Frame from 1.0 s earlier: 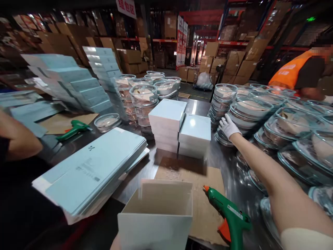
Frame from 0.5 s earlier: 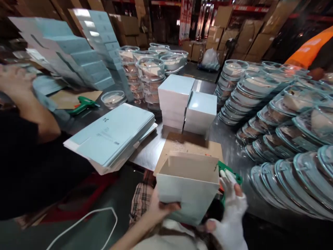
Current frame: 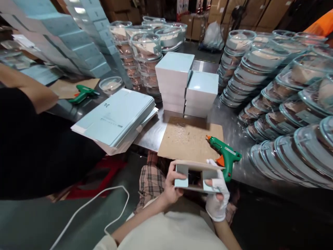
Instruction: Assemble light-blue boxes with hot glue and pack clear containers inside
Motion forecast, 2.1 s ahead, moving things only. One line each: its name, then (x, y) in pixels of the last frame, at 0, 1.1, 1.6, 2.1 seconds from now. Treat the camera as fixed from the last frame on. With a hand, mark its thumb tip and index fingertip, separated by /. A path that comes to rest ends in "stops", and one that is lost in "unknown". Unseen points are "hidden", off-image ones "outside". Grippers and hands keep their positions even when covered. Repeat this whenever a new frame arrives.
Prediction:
green hot glue gun: (225, 151) (255, 166) (244, 167) (235, 168)
light-blue box: (197, 178) (190, 173) (192, 176) (186, 171)
left hand: (181, 195)/(185, 178) (187, 171)/(184, 161) (196, 175)/(193, 165) (183, 171)/(180, 162)
right hand: (202, 181)/(208, 162) (235, 175)/(227, 170) unknown

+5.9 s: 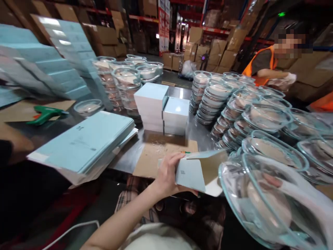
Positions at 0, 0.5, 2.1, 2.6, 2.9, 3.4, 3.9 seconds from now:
green hot glue gun: (193, 169) (193, 169) (204, 170) (199, 177) (196, 182) (200, 165) (189, 159)
light-blue box: (198, 172) (175, 167) (169, 192) (169, 193) (170, 189) (167, 193) (166, 196)
left hand: (194, 190)/(182, 155) (155, 191)/(154, 159) (166, 184)/(164, 178) (170, 186)/(169, 181) (167, 186)/(165, 179) (160, 186)/(159, 179) (154, 179)/(149, 166)

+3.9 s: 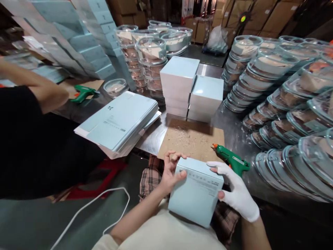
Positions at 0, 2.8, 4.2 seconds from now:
light-blue box: (196, 191) (224, 115) (224, 115)
light-blue box: (118, 118) (183, 177) (202, 185)
left hand: (184, 172)/(176, 155) (186, 176)/(173, 160) (186, 207)/(185, 185)
right hand: (214, 194)/(209, 172) (210, 163)/(206, 158) (215, 188)/(224, 173)

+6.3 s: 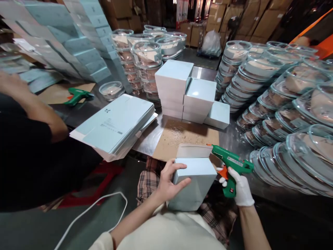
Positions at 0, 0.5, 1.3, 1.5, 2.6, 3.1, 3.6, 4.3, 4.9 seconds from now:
green hot glue gun: (232, 162) (226, 156) (226, 156) (226, 156) (226, 156) (226, 156) (226, 156) (229, 162) (248, 160)
light-blue box: (193, 181) (199, 190) (190, 187) (192, 172) (190, 167) (196, 166) (200, 162) (195, 163) (188, 178)
round clear lidded container: (314, 150) (314, 150) (314, 150) (314, 150) hidden (249, 198) (192, 165) hidden hidden
left hand: (189, 179)/(185, 169) (191, 184)/(187, 170) (176, 169)/(173, 165) (160, 163)/(156, 158) (182, 179)/(166, 148) (200, 194)/(194, 156) (180, 185)/(174, 150) (184, 190)/(183, 165) (182, 174)/(179, 166)
right hand: (227, 167)/(219, 171) (212, 165)/(208, 158) (220, 182)/(223, 170) (212, 202)/(213, 199) unknown

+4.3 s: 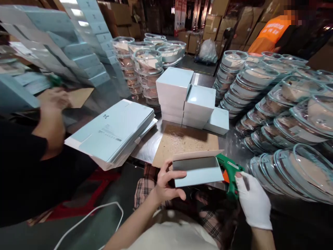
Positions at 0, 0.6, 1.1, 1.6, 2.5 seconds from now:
green hot glue gun: (231, 169) (249, 166) (242, 176) (235, 186) (226, 163)
light-blue box: (197, 171) (190, 187) (198, 193) (194, 189) (199, 200)
left hand: (186, 200)/(185, 173) (184, 182)/(180, 173) (200, 188)/(197, 178) (191, 186)/(186, 177) (188, 182)/(179, 165)
right hand: (234, 172)/(233, 172) (238, 179)/(239, 182) unknown

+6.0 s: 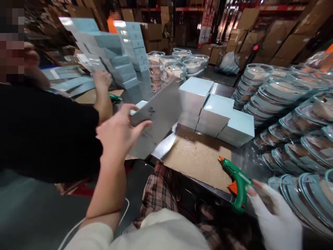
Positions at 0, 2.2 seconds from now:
light-blue box: (153, 122) (207, 200)
left hand: (150, 119)/(136, 108) (191, 227)/(192, 202)
right hand: (250, 190)/(252, 182) (227, 215)/(222, 201)

